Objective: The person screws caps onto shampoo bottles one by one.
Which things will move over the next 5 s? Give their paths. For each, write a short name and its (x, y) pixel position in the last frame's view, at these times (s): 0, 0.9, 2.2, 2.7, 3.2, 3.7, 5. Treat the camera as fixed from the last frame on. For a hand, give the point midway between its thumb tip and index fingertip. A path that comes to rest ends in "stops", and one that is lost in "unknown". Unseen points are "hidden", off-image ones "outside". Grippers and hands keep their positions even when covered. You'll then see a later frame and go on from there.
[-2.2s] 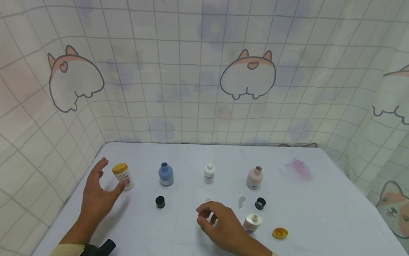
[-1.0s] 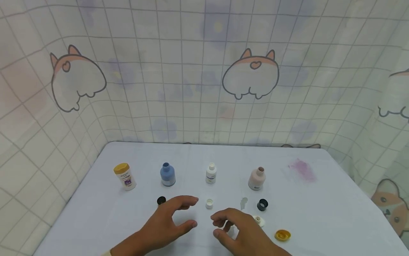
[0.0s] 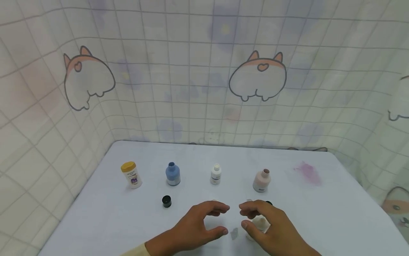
gold oval cap: (286, 238) (286, 238) (286, 238) (286, 238) (286, 238) (287, 236) (284, 226)
left hand: (226, 215) (235, 219) (245, 223) (247, 223) (248, 223) (251, 222) (255, 224)
right hand: (239, 213) (259, 211) (273, 217) (275, 224) (278, 230) (279, 233) (275, 222)

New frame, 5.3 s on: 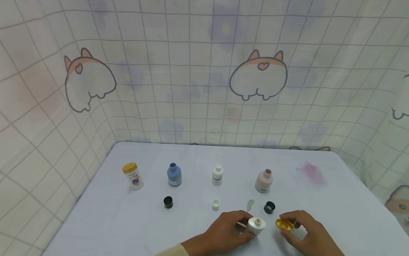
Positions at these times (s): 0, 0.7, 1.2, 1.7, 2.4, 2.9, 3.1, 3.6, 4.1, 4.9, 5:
white shampoo bottle: (255, 226) (242, 222) stops
gold oval cap: (284, 225) (273, 221) (268, 218) (265, 216) (259, 215) (257, 214) (255, 213) (253, 212) (248, 214) (245, 216) (245, 216)
left hand: (253, 224) (241, 221) stops
right hand: (276, 222) (265, 218) (263, 216) (260, 214) (255, 211) (256, 213) (253, 212) (254, 213) (248, 213) (244, 217) (245, 217)

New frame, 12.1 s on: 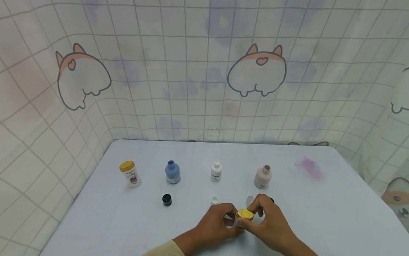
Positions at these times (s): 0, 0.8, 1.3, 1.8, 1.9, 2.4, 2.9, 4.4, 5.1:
white shampoo bottle: (240, 223) (241, 222) (238, 219) (231, 214) (229, 212) (219, 207) (207, 202) (174, 189) (162, 186)
gold oval cap: (245, 214) (244, 214) (240, 210) (232, 204) (230, 203) (219, 198) (207, 192) (171, 180) (158, 176)
left hand: (239, 219) (241, 219) (238, 216) (231, 211) (229, 210) (219, 205) (208, 200) (177, 187) (165, 184)

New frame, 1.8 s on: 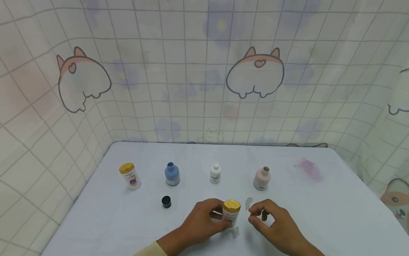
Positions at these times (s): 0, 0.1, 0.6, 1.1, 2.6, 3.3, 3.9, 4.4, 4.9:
white shampoo bottle: (230, 215) (228, 213) (218, 209) (206, 204) (173, 191) (161, 187) (152, 187) (146, 187) (141, 187)
gold oval cap: (231, 206) (229, 204) (218, 199) (206, 194) (171, 181) (157, 178) (149, 178) (143, 178) (138, 178)
left hand: (230, 213) (228, 212) (218, 206) (207, 201) (176, 189) (164, 185) (157, 186) (151, 185) (146, 184)

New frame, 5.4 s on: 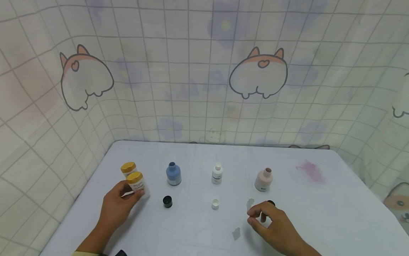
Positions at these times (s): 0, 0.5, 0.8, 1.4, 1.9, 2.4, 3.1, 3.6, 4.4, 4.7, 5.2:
left hand: (142, 184) (140, 185) (140, 185) (140, 184) (136, 184) (126, 178) (152, 184) (166, 182) (170, 174) (170, 172) (171, 171)

